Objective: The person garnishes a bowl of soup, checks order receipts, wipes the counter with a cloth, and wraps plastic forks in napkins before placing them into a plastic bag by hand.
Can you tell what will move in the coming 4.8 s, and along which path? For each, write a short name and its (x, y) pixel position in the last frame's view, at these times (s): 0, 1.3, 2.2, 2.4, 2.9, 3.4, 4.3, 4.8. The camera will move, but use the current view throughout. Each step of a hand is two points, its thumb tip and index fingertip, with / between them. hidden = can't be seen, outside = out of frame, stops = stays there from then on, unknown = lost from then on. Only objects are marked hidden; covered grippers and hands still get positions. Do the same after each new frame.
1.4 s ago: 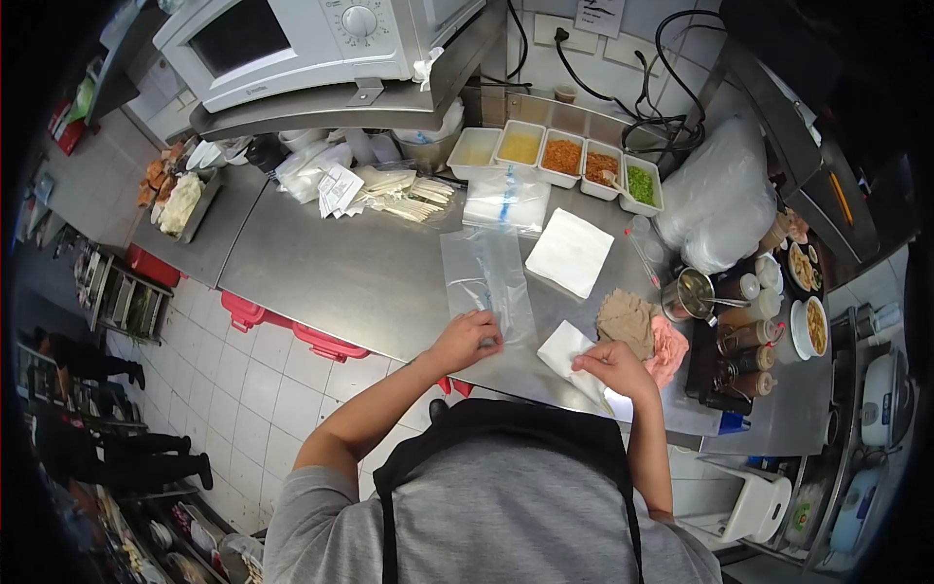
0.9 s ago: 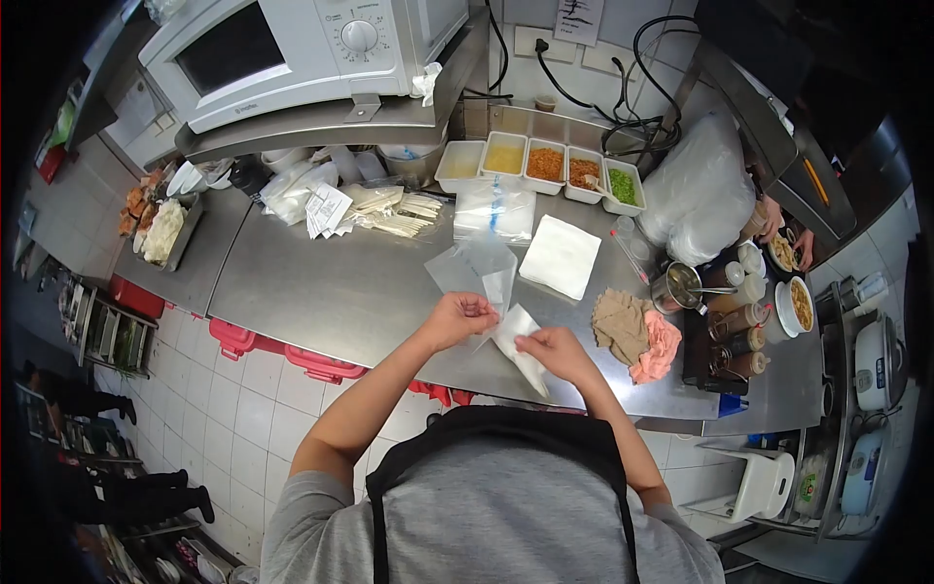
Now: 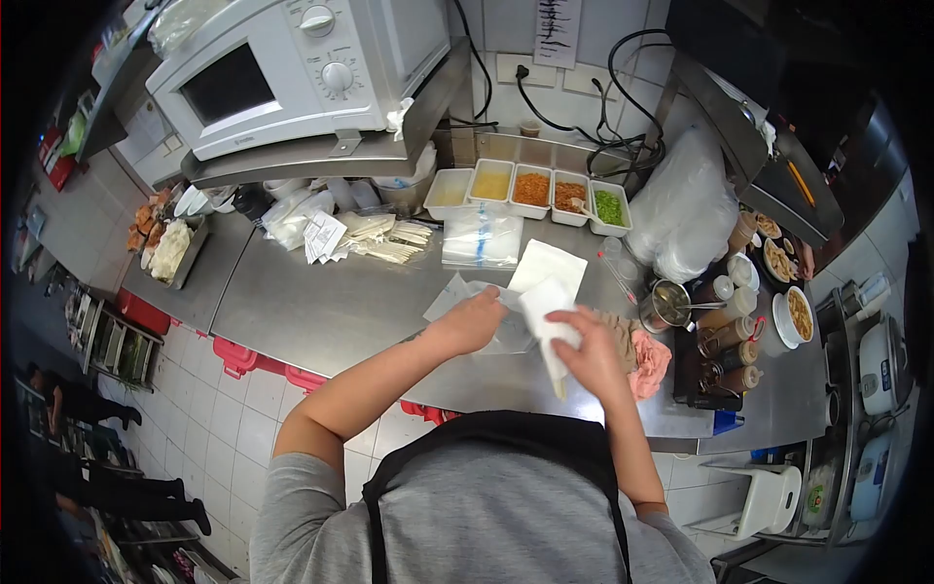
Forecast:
clear plastic bag: (474, 311) (479, 348) (481, 342) (485, 347) (496, 347) (489, 352) (454, 326) (456, 329)
white napkin-wrapped fork bundle: (552, 324) (458, 357) (456, 353) (473, 361) (470, 360) (468, 359) (468, 359) (445, 328)
left hand: (485, 317)/(498, 311) (435, 309)/(448, 318) (421, 300)/(423, 285) (469, 339)/(474, 312) unknown
right hand: (561, 343)/(556, 317) (480, 358)/(459, 343) (476, 357)/(460, 335) (484, 340)/(491, 317) (546, 345)/(566, 336) (516, 336)/(519, 322) (509, 371)/(503, 367) (516, 329)/(520, 336)

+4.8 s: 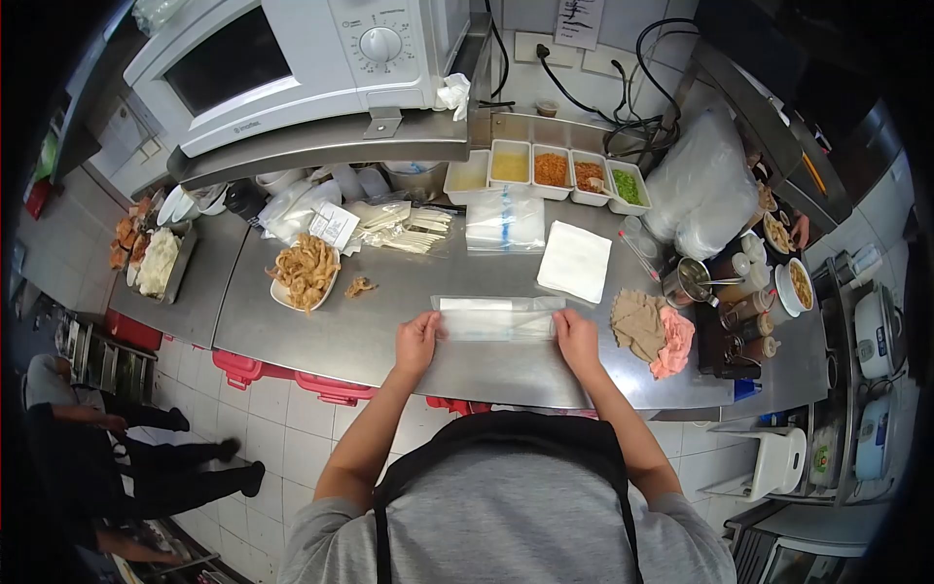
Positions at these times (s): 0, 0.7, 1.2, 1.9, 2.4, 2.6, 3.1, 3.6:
clear plastic bag: (498, 320) (494, 316) (502, 314) (507, 320) (554, 305) (555, 299) (541, 304) (548, 308)
white napkin-wrapped fork bundle: (479, 318) (478, 315) (473, 313) (479, 321) (542, 339) (548, 332) (551, 341) (564, 335)
left hand: (439, 315)/(441, 319) (437, 301)/(434, 295) (508, 325)/(512, 296) (495, 310)/(502, 293) (531, 337)/(549, 313) (525, 325)/(544, 303) (520, 238)/(525, 213) (570, 252)/(537, 249)
right hand: (556, 315)/(558, 321) (551, 304)/(555, 304) (505, 318)/(517, 288) (555, 303)/(558, 300) (611, 286)/(575, 278) (551, 319)/(542, 305) (544, 339)/(540, 330) (554, 334)/(546, 322)

